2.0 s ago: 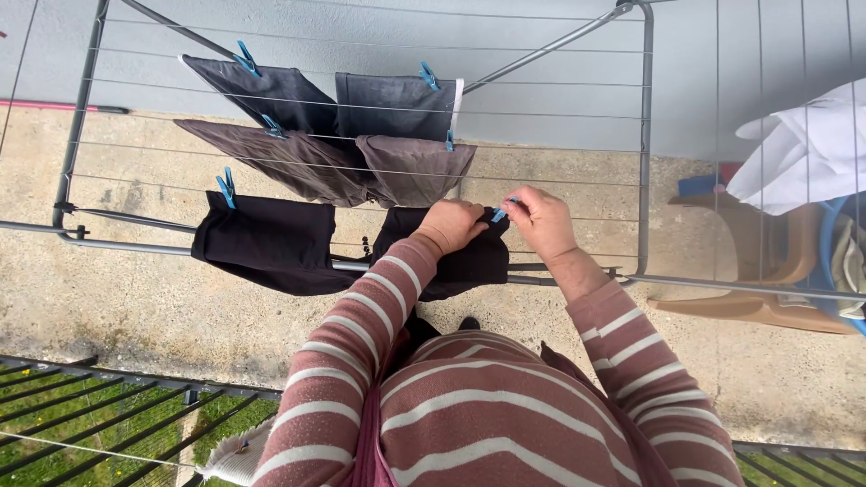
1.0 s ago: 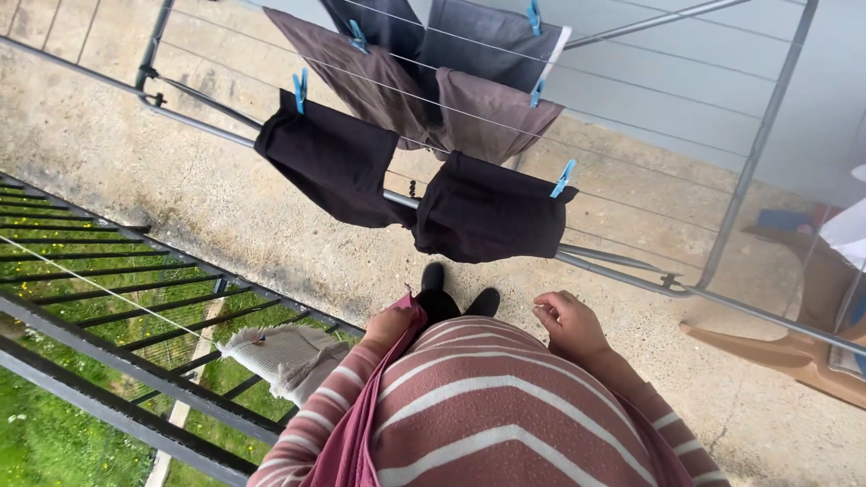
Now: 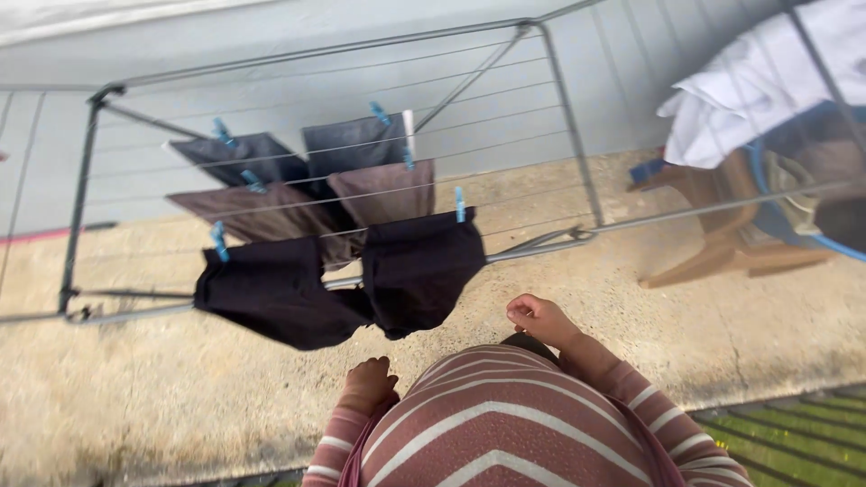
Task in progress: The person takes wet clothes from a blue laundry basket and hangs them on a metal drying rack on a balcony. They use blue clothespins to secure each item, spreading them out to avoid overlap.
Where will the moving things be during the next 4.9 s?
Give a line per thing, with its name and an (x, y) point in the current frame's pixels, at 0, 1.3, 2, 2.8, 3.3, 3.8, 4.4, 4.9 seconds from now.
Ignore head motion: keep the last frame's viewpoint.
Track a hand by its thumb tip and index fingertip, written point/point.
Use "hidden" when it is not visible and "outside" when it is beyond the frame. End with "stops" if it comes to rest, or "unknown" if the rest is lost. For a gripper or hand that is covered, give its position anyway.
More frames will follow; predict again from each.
black Champion boxer shorts: (842, 221) (842, 221) (842, 221) outside outside outside outside outside
left hand: (395, 376)/(385, 368) outside outside outside outside outside outside outside
right hand: (511, 314)/(510, 311) (821, 309)/(827, 308) (854, 247)/(836, 221) outside outside outside outside outside

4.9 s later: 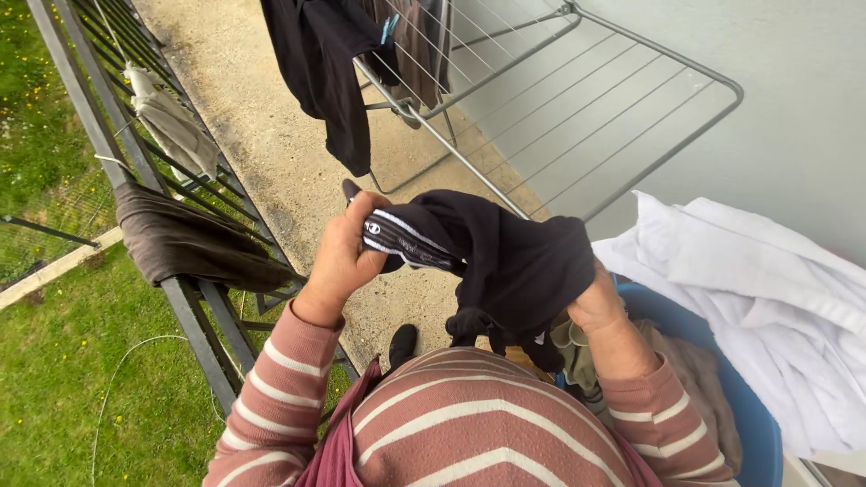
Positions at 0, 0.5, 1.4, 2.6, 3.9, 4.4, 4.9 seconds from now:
black Champion boxer shorts: (501, 264) (413, 251) (389, 228) (425, 227) (379, 150) (352, 106) (432, 206)
left hand: (387, 237)/(394, 205) (398, 207)/(392, 162) (212, 197)/(217, 182) (412, 209)/(445, 167) (350, 85)/(384, 81) (311, 11)/outside (438, 153)/(447, 152)
right hand: (556, 251)/(562, 235) (463, 274)/(483, 256) (538, 200)/(532, 184) (431, 210)/(463, 180) (428, 212)/(439, 198) (427, 188)/(435, 170) (432, 230)/(442, 215)

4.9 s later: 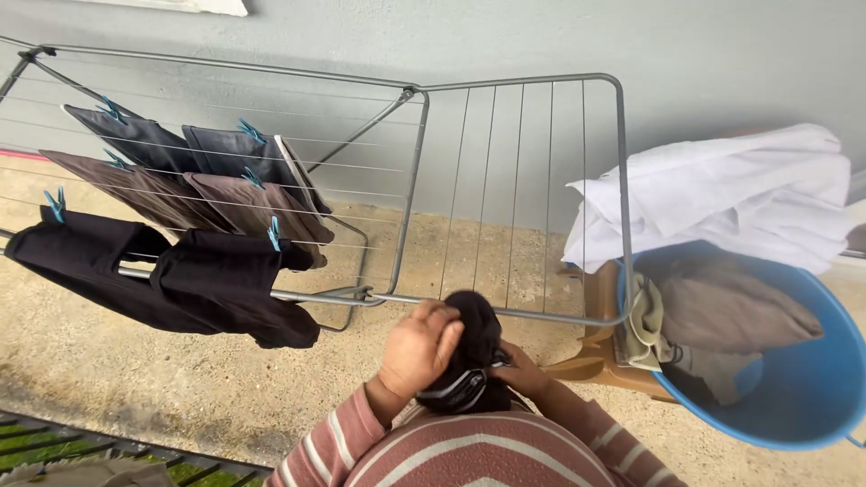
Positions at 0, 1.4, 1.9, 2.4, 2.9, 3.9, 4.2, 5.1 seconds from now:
black Champion boxer shorts: (467, 352) (508, 230) (497, 242) (498, 222) (497, 222) (389, 192) (447, 227) (436, 216)
left hand: (461, 325)/(458, 310) (501, 247)/(498, 208) (486, 233)/(494, 225) (517, 225)/(483, 191) (479, 193)/(474, 189) (263, 103)/(264, 85) (415, 202)/(403, 192) (393, 179)/(402, 148)
right hand: (481, 368)/(476, 346) (510, 246)/(518, 207) (497, 245)/(499, 240) (501, 219)/(505, 221) (500, 212)/(501, 203) (521, 213)/(520, 212) (521, 208)/(515, 208) (523, 202)/(517, 205)

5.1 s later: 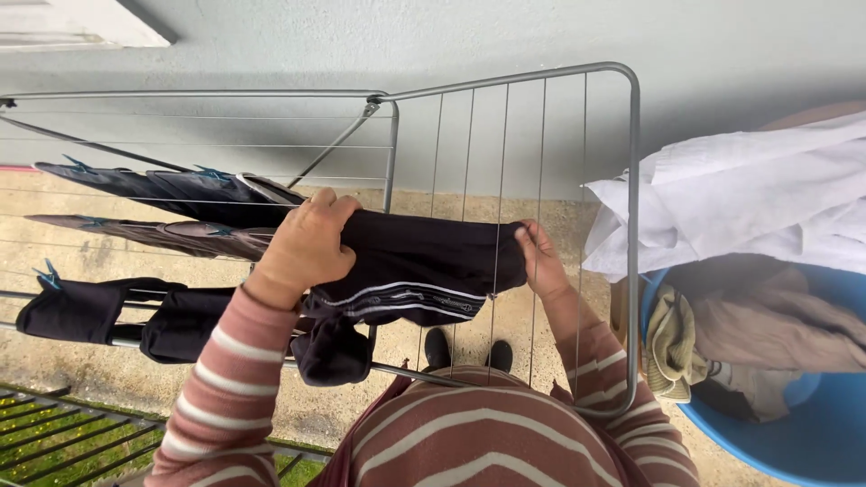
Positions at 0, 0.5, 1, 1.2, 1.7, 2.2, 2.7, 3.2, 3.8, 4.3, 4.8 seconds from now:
black Champion boxer shorts: (413, 268) (422, 257) (427, 209) (429, 223) (401, 224) (395, 266) (375, 255) (400, 268) (423, 239) (467, 249) (446, 246)
left hand: (348, 250)/(356, 209) (385, 205)/(350, 191) (404, 113)/(377, 97) (407, 163)/(391, 129) (382, 301)/(392, 289) (371, 363)/(377, 349) (328, 188)/(299, 176) (362, 335)/(321, 286) (403, 291)/(419, 263) (435, 300)/(444, 297) (465, 372)/(476, 321)
right hand: (522, 226)/(516, 228) (501, 244)/(515, 200) (521, 195)/(523, 181) (521, 223)/(520, 211) (779, 349)/(783, 346) (459, 351)/(452, 297) (471, 231)/(463, 218) (442, 327)/(424, 318) (418, 351)/(405, 333) (450, 303)/(429, 292) (492, 196)/(494, 178)

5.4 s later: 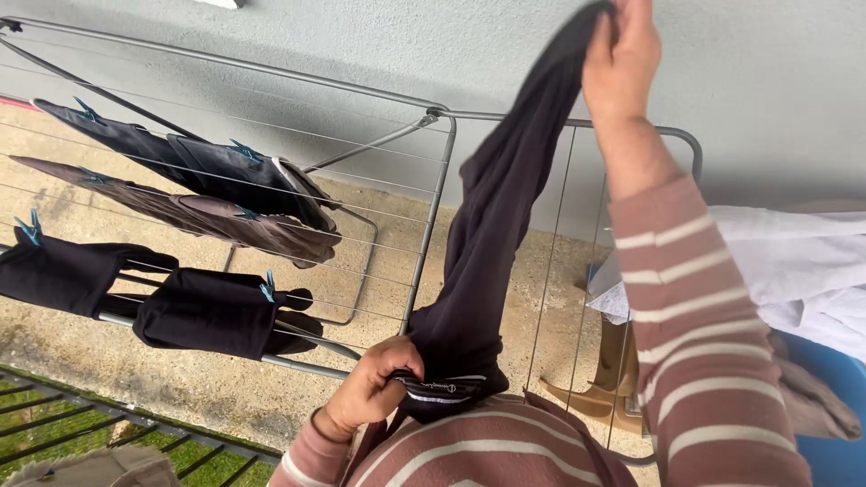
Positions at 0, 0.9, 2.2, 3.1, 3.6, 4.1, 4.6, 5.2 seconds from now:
black Champion boxer shorts: (494, 237) (492, 257) (494, 261) (487, 249) (485, 249) (488, 251) (481, 254) (488, 244)
left hand: (391, 379)/(420, 380) (448, 348)/(458, 336) (456, 402)/(467, 373) (478, 320)/(490, 301) (458, 394)/(469, 397) (469, 394)/(471, 402) (459, 386)/(474, 386) (463, 363)/(476, 355)
right hand: (602, 23)/(602, 14) (489, 385)/(505, 360) (483, 395)/(485, 379) (520, 150)/(523, 144) (554, 95)/(552, 102) (525, 121)/(544, 121) (537, 116)/(543, 121) (535, 128)/(545, 121)

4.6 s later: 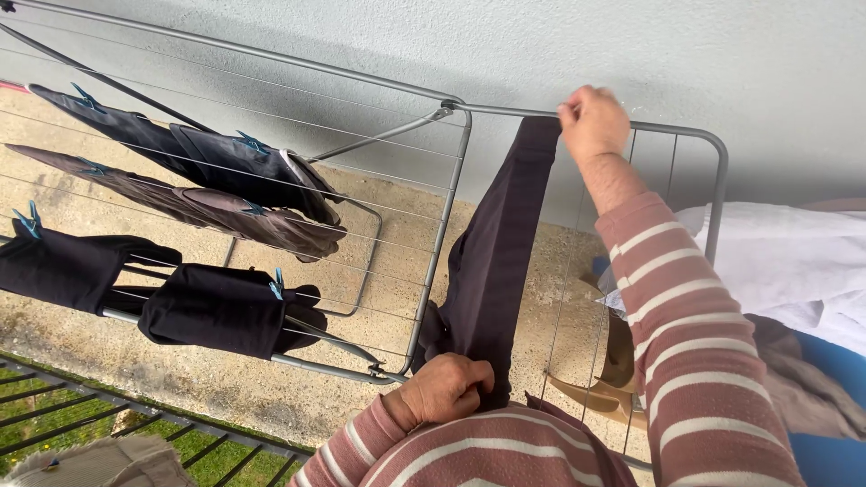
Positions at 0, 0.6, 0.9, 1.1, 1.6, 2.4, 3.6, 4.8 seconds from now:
black Champion boxer shorts: (498, 257) (503, 245) (503, 258) (504, 252) (509, 255) (513, 253) (507, 289) hidden
left hand: (471, 390)/(487, 390) (476, 368)/(490, 360) (471, 326)/(471, 304) (474, 307)/(478, 289) (473, 314)/(477, 306) (462, 386)/(479, 372) (459, 419)/(463, 408) outside
right hand: (554, 109)/(561, 114) (552, 122)/(563, 114) (507, 290)/(533, 290) (520, 289)/(530, 296) (514, 304)/(513, 296) (498, 305)/(507, 302) (548, 417)/(529, 402) (356, 473)/(347, 470)

